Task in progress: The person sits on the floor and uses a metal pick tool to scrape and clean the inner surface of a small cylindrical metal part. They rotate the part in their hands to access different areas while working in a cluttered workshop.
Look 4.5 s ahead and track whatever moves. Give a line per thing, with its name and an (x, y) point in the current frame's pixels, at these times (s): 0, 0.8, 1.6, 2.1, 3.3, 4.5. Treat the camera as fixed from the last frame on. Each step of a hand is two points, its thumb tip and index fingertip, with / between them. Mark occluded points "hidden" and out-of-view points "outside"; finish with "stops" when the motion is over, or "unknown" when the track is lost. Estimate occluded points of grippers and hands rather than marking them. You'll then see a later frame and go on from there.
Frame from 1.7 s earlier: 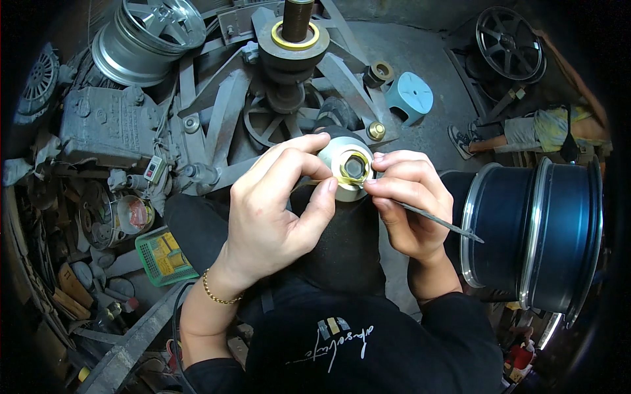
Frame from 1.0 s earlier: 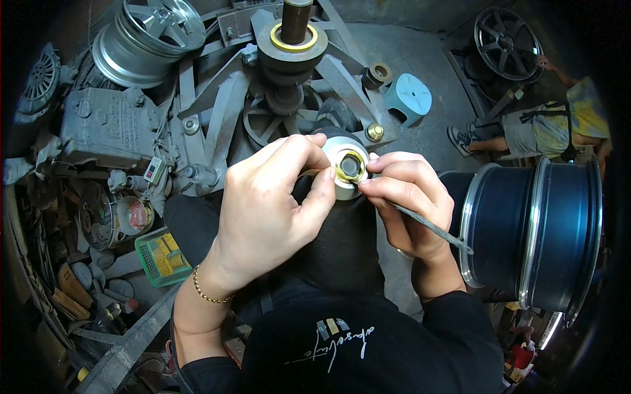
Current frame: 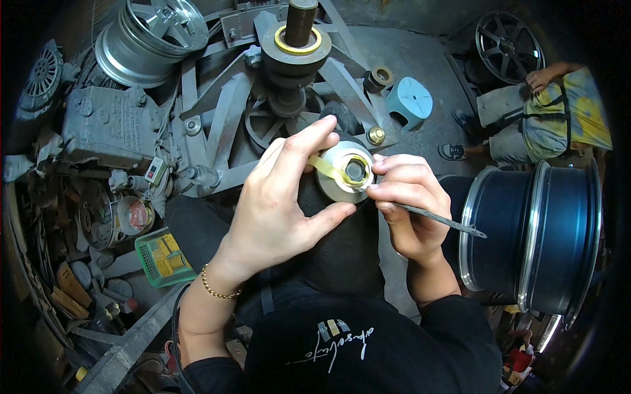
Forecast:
thin metal pick tool: (426, 214) (420, 217) (426, 208) (408, 228) (419, 218) (410, 229)
left hand: (347, 209)/(332, 122) (325, 179)/(320, 169) (324, 173)/(322, 165) (325, 166)/(324, 158) (342, 207)/(333, 115) (330, 180)/(326, 169)

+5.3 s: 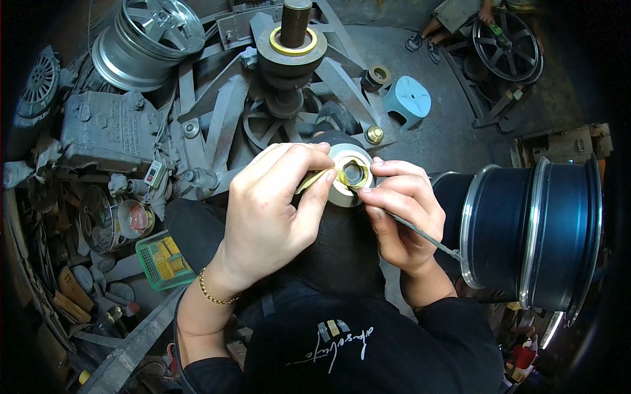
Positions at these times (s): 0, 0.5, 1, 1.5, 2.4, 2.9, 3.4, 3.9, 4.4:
thin metal pick tool: (409, 226) (420, 216) (428, 208) (433, 212) (410, 220) (421, 219) (402, 230) (422, 209) (431, 211)
left hand: (326, 173)/(325, 164) (323, 173)/(320, 163) (328, 187)/(323, 147) (355, 207)/(322, 136) (324, 177)/(319, 168) (322, 176)/(316, 166) (323, 174)/(319, 166) (322, 173)/(319, 166) (342, 207)/(332, 122)
right hand: (361, 205)/(361, 190) (367, 205)/(366, 190) (377, 200)/(375, 187) (376, 204)/(376, 189) (355, 203)/(357, 188) (363, 203)/(365, 189) (353, 202)/(352, 187) (370, 197)/(367, 183) (374, 203)/(374, 188)

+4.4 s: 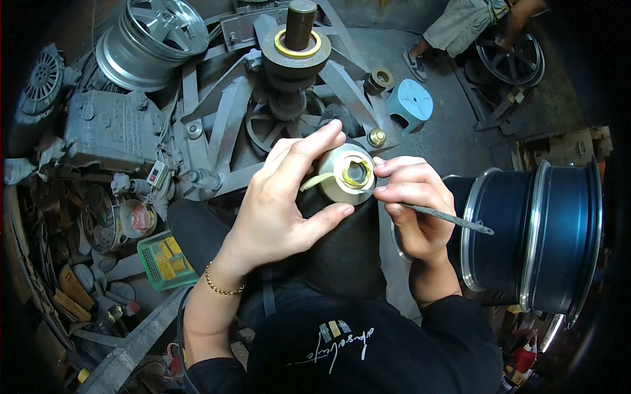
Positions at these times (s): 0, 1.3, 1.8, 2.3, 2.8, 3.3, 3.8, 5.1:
thin metal pick tool: (433, 213) (411, 218) (419, 217) (407, 222) (408, 217) (417, 214) (428, 208) (420, 215)
yellow tape strip: (332, 176) (338, 175) (336, 182) (336, 177) (334, 167) (331, 161) (338, 173) (336, 177)
left hand: (345, 209)/(336, 125) (329, 178)/(317, 172) (327, 185)/(318, 177) (327, 180)/(315, 174) (322, 166)/(316, 159) (336, 196)/(328, 123) (343, 191)/(328, 155) (328, 177)/(317, 170)
right hand: (377, 205)/(376, 191) (361, 196)/(362, 184) (370, 198)/(367, 186) (356, 201)/(358, 185) (358, 199)/(360, 184) (363, 201)/(364, 186) (375, 200)/(374, 184) (363, 199)/(365, 185)

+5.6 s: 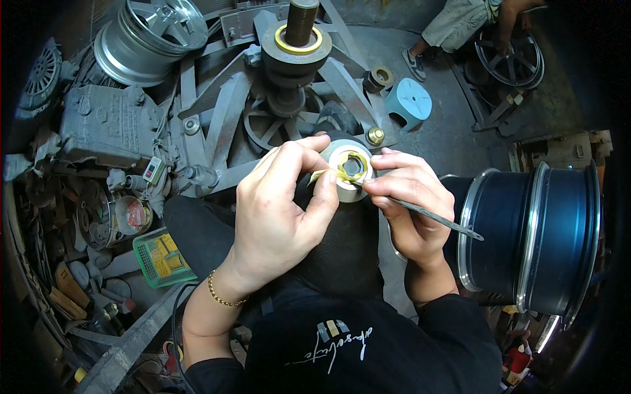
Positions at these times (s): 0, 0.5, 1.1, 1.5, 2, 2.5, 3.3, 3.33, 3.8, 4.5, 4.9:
left hand: (329, 175)/(317, 166) (327, 173)/(315, 165) (328, 172)/(318, 162) (328, 171)/(318, 161) (343, 200)/(329, 127) (335, 182)/(322, 174) (329, 171)/(315, 166) (328, 171)/(316, 166) (330, 171)/(316, 166) (330, 168)/(321, 159) (335, 187)/(314, 124)

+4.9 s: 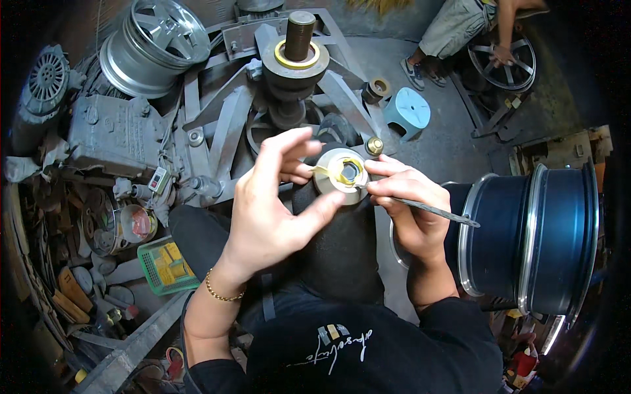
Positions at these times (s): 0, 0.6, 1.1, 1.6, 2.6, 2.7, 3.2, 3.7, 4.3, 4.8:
thin metal pick tool: (419, 206) (417, 211) (409, 209) (404, 212) (408, 207) (408, 203) (417, 205) (410, 210) (404, 214) (399, 216)
left hand: (331, 195)/(311, 137) (328, 188)/(315, 171) (322, 187)/(314, 184) (320, 184)/(311, 181) (321, 178)/(312, 163) (322, 183)/(306, 147) (336, 191)/(320, 168) (328, 175)/(317, 175) unknown
right hand: (370, 200)/(367, 187) (365, 200)/(364, 185) (358, 199)/(357, 185) (355, 197)/(355, 184) (357, 197)/(357, 186) (359, 196)/(358, 185) (364, 198)/(362, 184) (357, 197)/(357, 183) stops

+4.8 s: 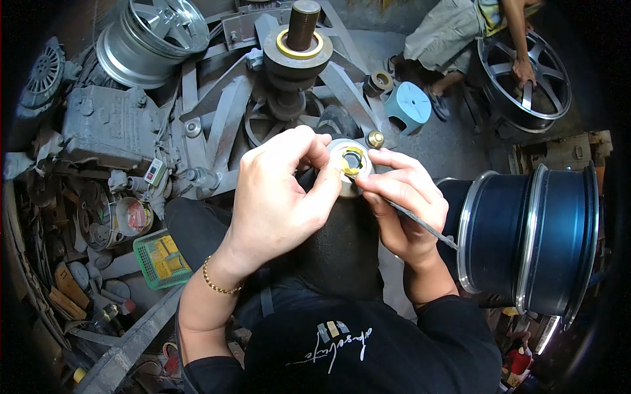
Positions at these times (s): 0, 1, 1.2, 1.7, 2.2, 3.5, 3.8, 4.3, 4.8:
thin metal pick tool: (406, 213) (420, 198) (423, 197) (411, 210) (420, 200) (423, 197) (423, 197) (439, 206) (425, 208)
left hand: (333, 162)/(323, 164) (353, 199)/(328, 131) (347, 188)/(329, 158) (332, 170)/(325, 163) (332, 173)/(327, 167) (346, 198)/(329, 144) (346, 200)/(333, 153) (350, 195)/(330, 155) (336, 177)/(330, 171)
right hand: (359, 193)/(360, 179) (371, 190)/(370, 174) (372, 190)/(371, 175) (361, 190)/(363, 177) (366, 191)/(369, 177) (373, 194)/(373, 178) (373, 191)/(371, 178) (377, 193)/(376, 179) (369, 196)/(372, 180)

